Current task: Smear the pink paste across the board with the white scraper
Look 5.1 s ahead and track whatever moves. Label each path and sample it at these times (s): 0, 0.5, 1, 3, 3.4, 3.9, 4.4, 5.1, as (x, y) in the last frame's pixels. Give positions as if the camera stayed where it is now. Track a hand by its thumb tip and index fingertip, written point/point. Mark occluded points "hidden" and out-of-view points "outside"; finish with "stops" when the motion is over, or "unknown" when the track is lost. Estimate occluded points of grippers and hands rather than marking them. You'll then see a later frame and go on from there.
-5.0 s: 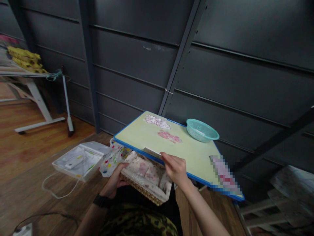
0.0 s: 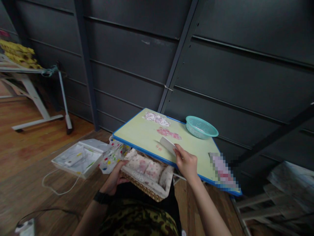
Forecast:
white plastic scraper: (168, 146) (171, 145) (169, 146) (191, 138) (189, 140) (186, 141) (186, 141) (189, 140)
right hand: (177, 151)/(173, 147) (179, 147)/(176, 145) (176, 148)/(173, 145) (198, 141)/(198, 141) (196, 143)/(196, 143) (194, 142)/(192, 143) (193, 142)/(192, 143) (196, 142)/(195, 143)

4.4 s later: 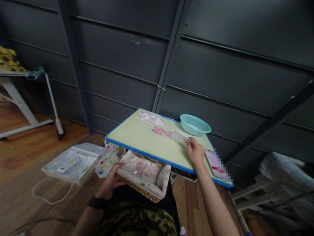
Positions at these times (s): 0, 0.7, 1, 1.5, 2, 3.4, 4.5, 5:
white plastic scraper: (181, 139) (184, 137) (182, 140) (178, 140) (174, 140) (177, 143) (167, 142) (166, 144)
right hand: (187, 140)/(186, 141) (190, 140)/(189, 140) (188, 141)/(188, 142) (185, 140)/(184, 142) (181, 142)/(180, 143) (185, 144)/(184, 144) (174, 146)/(172, 145) (176, 148)/(174, 148)

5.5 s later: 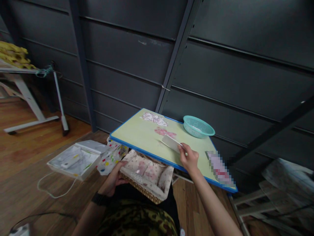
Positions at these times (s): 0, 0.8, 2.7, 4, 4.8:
white plastic scraper: (171, 144) (166, 149) (175, 137) (175, 139) (160, 148)
right hand: (180, 147)/(178, 147) (175, 153)/(172, 153) (182, 138)/(180, 138) (182, 139)/(181, 140) (168, 150)/(166, 150)

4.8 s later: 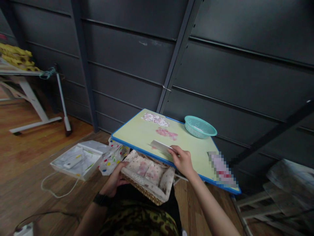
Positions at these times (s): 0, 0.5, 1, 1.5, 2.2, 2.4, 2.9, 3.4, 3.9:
white plastic scraper: (161, 148) (161, 148) (178, 138) (187, 138) (182, 140) (184, 140) (185, 143) (183, 138) (180, 140)
right hand: (170, 150)/(167, 151) (171, 148)/(169, 149) (187, 139)/(186, 139) (195, 134)/(194, 135) (190, 135)/(189, 136) (191, 135)/(191, 136) (190, 136)/(190, 137) (188, 135)/(188, 135) (186, 136)/(186, 136)

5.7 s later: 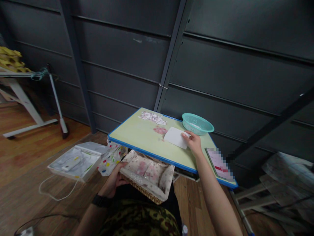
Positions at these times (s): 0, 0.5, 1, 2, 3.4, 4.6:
white plastic scraper: (176, 138) (171, 138) (173, 138) (170, 135) (156, 146) (184, 134)
right hand: (182, 133)/(182, 134) (177, 134)/(177, 134) (179, 134)/(179, 134) (176, 133)/(175, 133) (164, 147)/(161, 147) (192, 131)/(191, 132)

